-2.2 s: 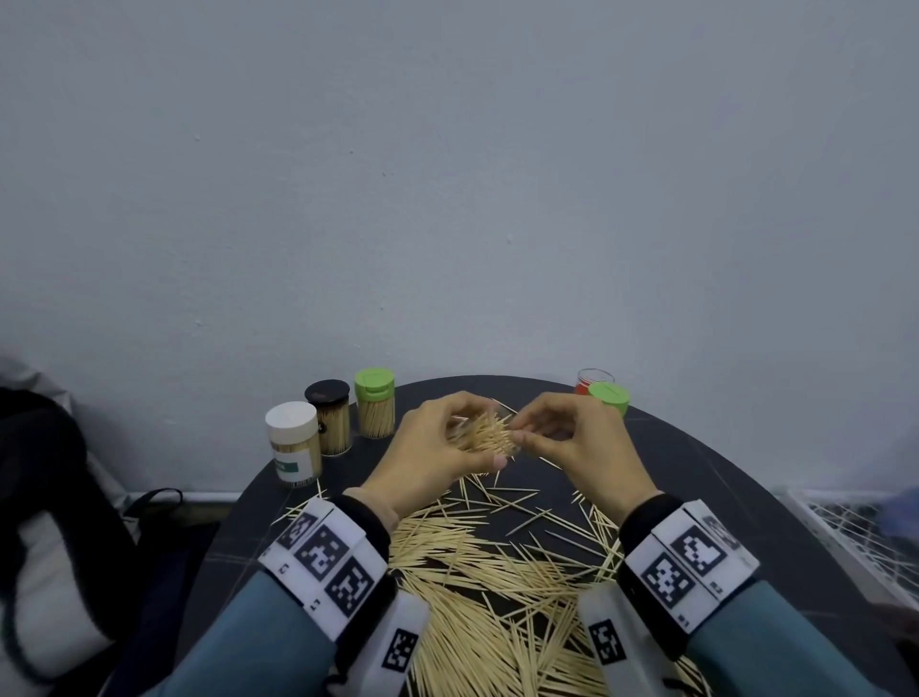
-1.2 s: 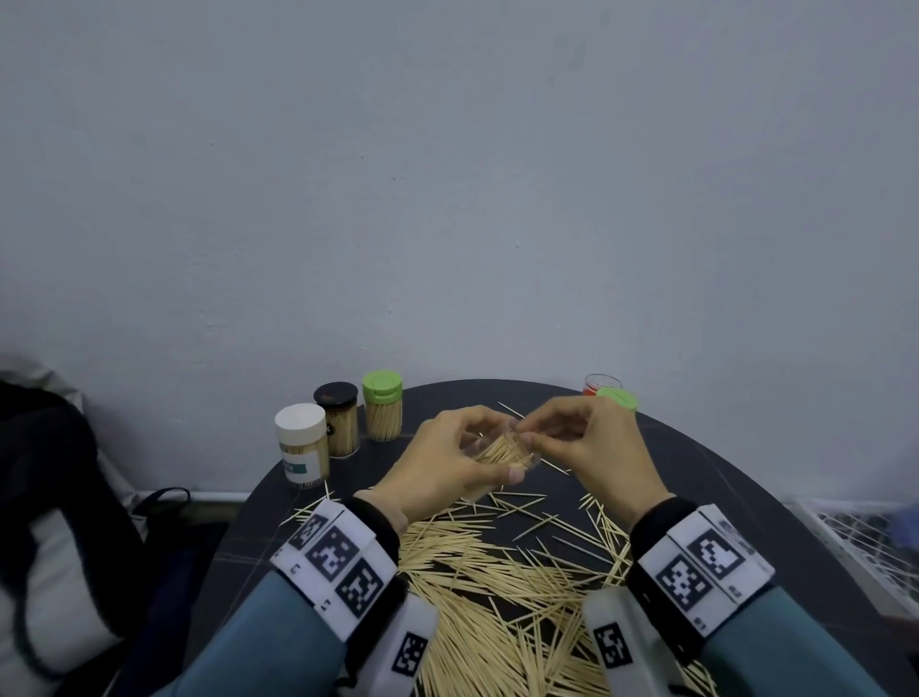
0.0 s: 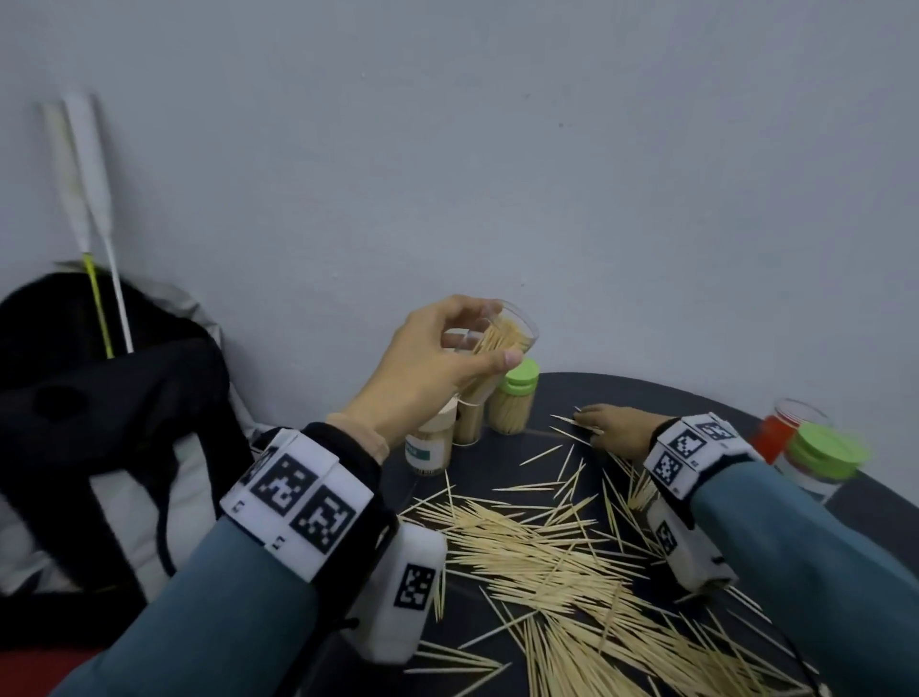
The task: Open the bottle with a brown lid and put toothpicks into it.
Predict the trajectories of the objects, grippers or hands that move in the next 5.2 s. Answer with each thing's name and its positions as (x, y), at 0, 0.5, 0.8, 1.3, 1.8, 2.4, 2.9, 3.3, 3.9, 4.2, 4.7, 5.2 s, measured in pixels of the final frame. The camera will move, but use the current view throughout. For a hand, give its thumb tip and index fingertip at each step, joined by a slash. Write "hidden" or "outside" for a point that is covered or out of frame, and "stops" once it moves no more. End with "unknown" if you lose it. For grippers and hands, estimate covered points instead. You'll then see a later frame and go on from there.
clear plastic toothpick bottle: (495, 349) (492, 365) (475, 373) (449, 378) (485, 395) (558, 415) (649, 498) (655, 518) (675, 524) (673, 526) (657, 517) (644, 504)
bunch of toothpicks: hidden hidden hidden (544, 542) (586, 520) (656, 482) (801, 428) (776, 430) (739, 462) (739, 498) (691, 492) hidden
pile of loose toothpicks: (582, 596) (601, 589) (608, 592) (604, 612) (624, 635) stops
left hand: (514, 349)/(504, 303) (515, 363)/(499, 312) (499, 381)/(483, 325) (470, 384)/(461, 325) (511, 402)/(501, 340) (590, 429)/(577, 365) (697, 522)/(679, 446) (714, 535)/(693, 463) (751, 533)/(714, 464) (731, 541)/(710, 466) (712, 528)/(694, 452) (690, 527)/(683, 452)
right hand: (593, 433)/(574, 408) (618, 520)/(570, 487) (575, 573)/(568, 501) (519, 541)/(540, 498) (581, 514)/(582, 501) (635, 465)/(638, 494) (801, 378)/(803, 398) (775, 389)/(748, 414) (735, 450)/(682, 417) (798, 429)/(741, 463) (725, 441)/(691, 407) (688, 488)/(687, 475)

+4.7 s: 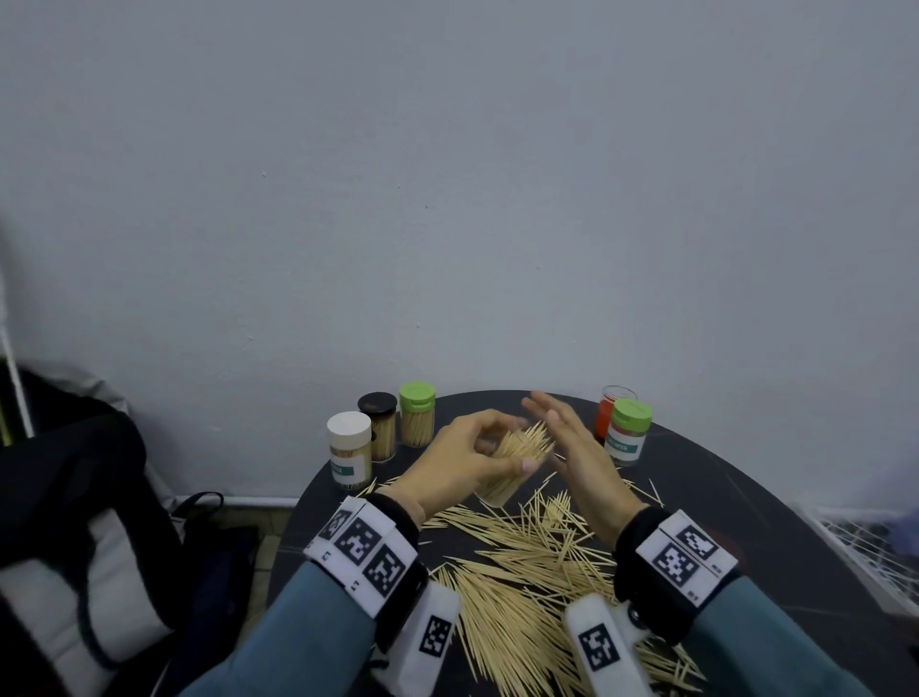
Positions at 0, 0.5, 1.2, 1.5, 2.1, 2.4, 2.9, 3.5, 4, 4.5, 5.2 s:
clear plastic toothpick bottle: (510, 466) (500, 458) (507, 472) (475, 462) (463, 456) (459, 458) (462, 458) (478, 460) (489, 474) stops
bunch of toothpicks: hidden hidden hidden hidden hidden (521, 542) (523, 525) (551, 476) (576, 416) (538, 416) (518, 432)
pile of loose toothpicks: (527, 586) (527, 586) (527, 586) (527, 586) (535, 597) (535, 604) stops
left hand: (538, 461)/(529, 420) (526, 464)/(521, 420) (528, 482)/(520, 434) (498, 468)/(489, 426) (482, 464)/(473, 420) (478, 467)/(470, 423) (483, 465)/(473, 421) (496, 468)/(488, 423) (511, 478)/(501, 436) (521, 476)/(509, 439) (521, 466)/(510, 434)
right hand: (543, 409)/(523, 391) (522, 440)/(520, 432) (531, 434)/(528, 434) (560, 498)/(577, 485) (500, 568)/(509, 498) (501, 550)/(502, 509) (505, 516)/(511, 507) (538, 458)/(530, 465) (572, 392)/(566, 390) (537, 394)/(529, 396) (511, 421)/(485, 421)

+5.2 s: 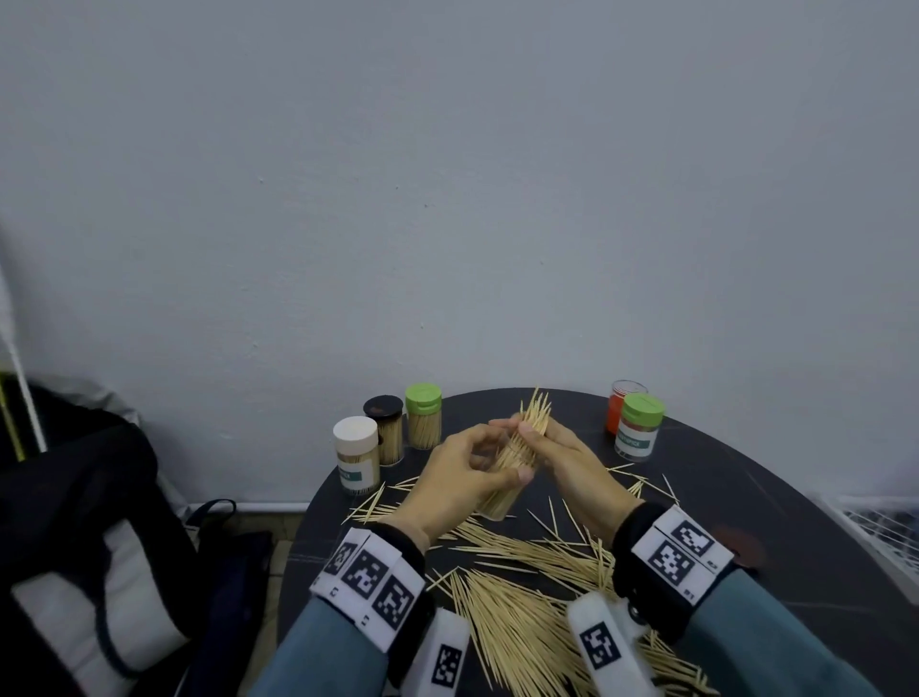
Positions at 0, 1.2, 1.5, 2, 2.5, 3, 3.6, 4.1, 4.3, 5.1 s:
clear plastic toothpick bottle: (504, 480) (497, 477) (506, 480) (501, 476) (512, 480) (516, 473) (539, 473) (537, 476) (535, 482) (531, 462)
bunch of toothpicks: (526, 433) (503, 453) hidden hidden hidden hidden hidden hidden hidden hidden
pile of loose toothpicks: (531, 601) (531, 601) (531, 601) (531, 601) (531, 601) (531, 601) (531, 601) (574, 606) (572, 605) (558, 596)
left hand: (530, 467)/(518, 435) (522, 464)/(507, 425) (534, 485)/(524, 444) (529, 475)/(519, 432) (538, 484)/(529, 439) (541, 479)/(530, 434) (563, 477)/(557, 435) (562, 484)/(557, 440) (559, 489)/(554, 445) (555, 466)/(547, 422)
right hand: (519, 422)/(492, 422) (523, 447)/(518, 444) (516, 453)/(517, 447) (526, 457)/(525, 453) (533, 453)/(530, 447) (548, 442)/(546, 443) (727, 659)/(698, 553) outside/(746, 583) (717, 675)/(713, 594) (646, 513)/(653, 470)

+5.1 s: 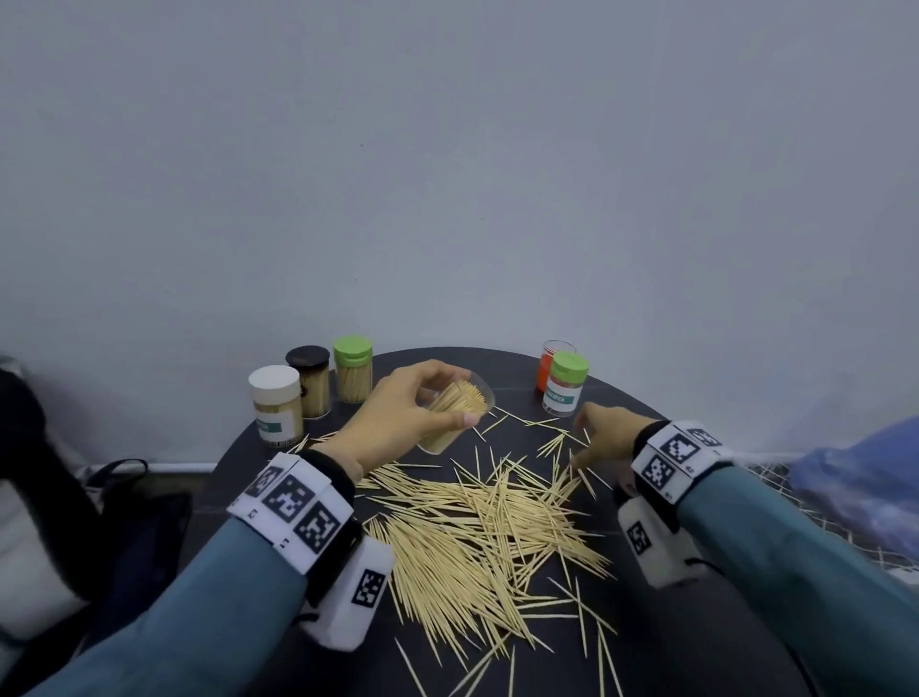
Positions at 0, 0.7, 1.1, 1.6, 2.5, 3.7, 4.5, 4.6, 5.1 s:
clear plastic toothpick bottle: (455, 410) (459, 396) (439, 400) (309, 363) (238, 365) (250, 365) (265, 360) (261, 358) (277, 364)
pile of loose toothpicks: (474, 536) (474, 536) (466, 540) (420, 537) (409, 540) (433, 557) (459, 550) (459, 550) (462, 535)
left hand: (477, 413)/(474, 371) (481, 399)/(474, 364) (460, 403)/(454, 362) (327, 363)/(317, 321) (258, 361)/(246, 320) (271, 363)/(257, 321) (285, 361)/(271, 320) (281, 357)/(266, 318) (301, 366)/(288, 330)
right hand: (564, 461)/(575, 423) (556, 449)/(555, 444) (538, 482)/(521, 483) (383, 503)/(374, 425) (313, 520)/(305, 464) (317, 492)/(316, 481) (349, 437)/(326, 418) (349, 436)/(320, 427) (421, 459)/(390, 476)

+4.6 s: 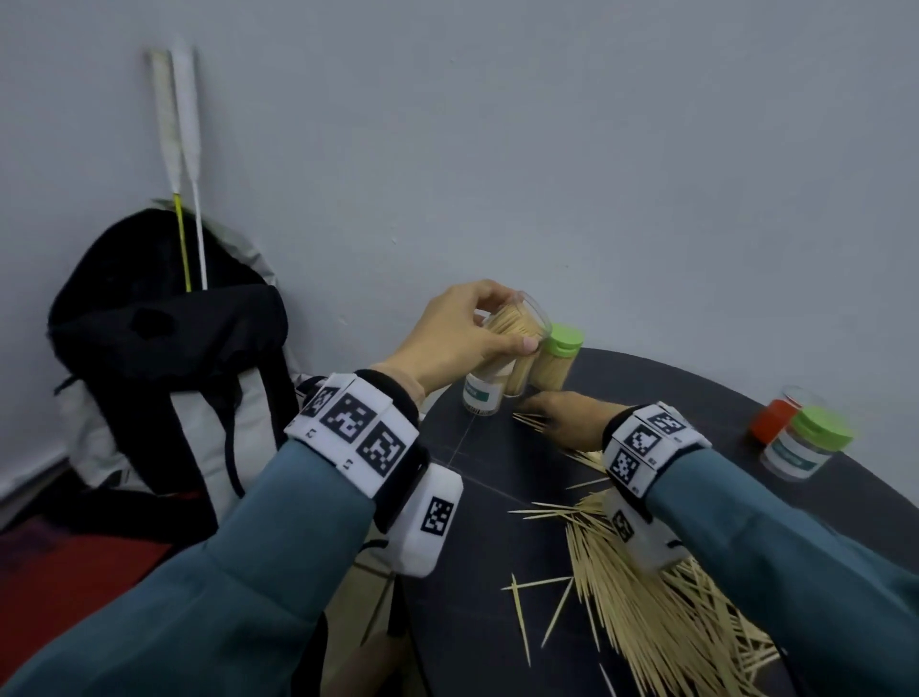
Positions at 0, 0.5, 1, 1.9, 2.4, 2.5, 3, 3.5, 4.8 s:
clear plastic toothpick bottle: (510, 332) (523, 342) (533, 357) (581, 381) (625, 401) (627, 404) (631, 411) (662, 451) (680, 457)
bunch of toothpicks: hidden hidden hidden hidden (670, 563) (672, 559) (721, 553) (789, 453) (712, 432)
pile of loose toothpicks: (646, 592) (657, 576) (674, 567) stops
left hand: (535, 338)/(520, 294) (552, 351)/(538, 310) (563, 367)/(544, 321) (611, 395)/(598, 347) (656, 414)/(642, 365) (660, 416)/(642, 366) (665, 425)/(653, 373) (698, 465)/(688, 418) (726, 466)/(703, 412)
right hand: (545, 426)/(513, 407) (624, 478)/(583, 482) (497, 626)/(499, 515) (646, 553)/(674, 552) (641, 558)/(669, 556) (651, 556)/(671, 542) (694, 535)/(727, 556) (799, 418)/(802, 429) (744, 399)/(712, 395)

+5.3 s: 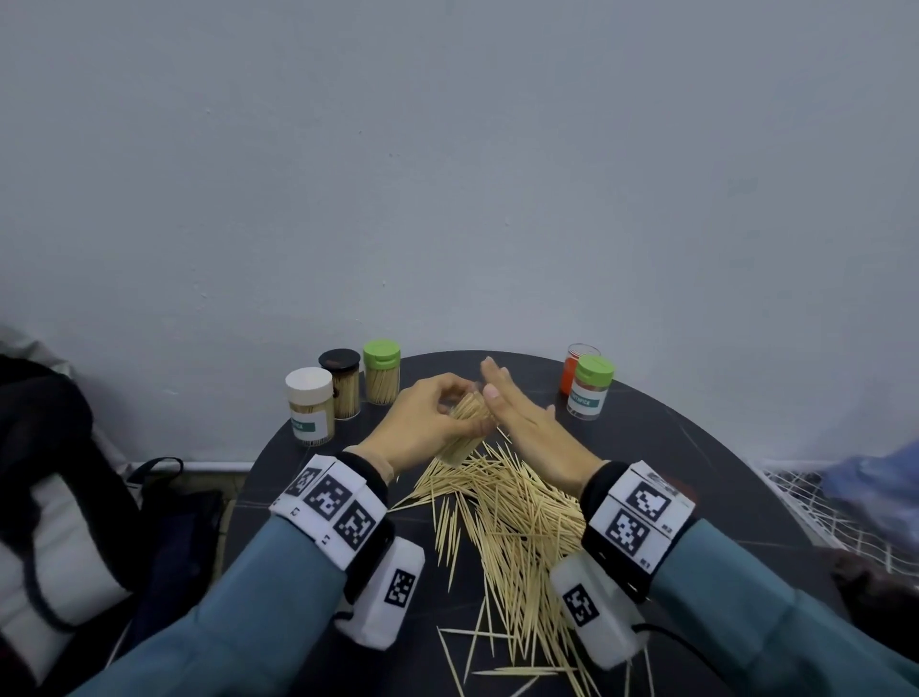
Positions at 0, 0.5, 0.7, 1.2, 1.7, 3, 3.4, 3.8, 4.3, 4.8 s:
pile of loose toothpicks: (510, 520) (510, 520) (510, 520) (502, 512) (515, 523) (517, 516) (502, 509) (503, 510) (495, 508) (493, 509)
left hand: (494, 420)/(481, 387) (482, 414)/(468, 378) (472, 415)/(461, 378) (473, 414)/(462, 375) (490, 422)/(478, 383) (508, 444)/(494, 401) (497, 438)/(482, 397) (499, 427)/(489, 387) stops
right hand: (488, 384)/(483, 355) (498, 510)/(481, 462) (491, 696)/(440, 649) (493, 602)/(477, 590) outside/(539, 651) outside/(667, 614) (572, 563)/(589, 540) (562, 493)/(564, 487) (509, 503)/(520, 477) (516, 481)/(521, 475)

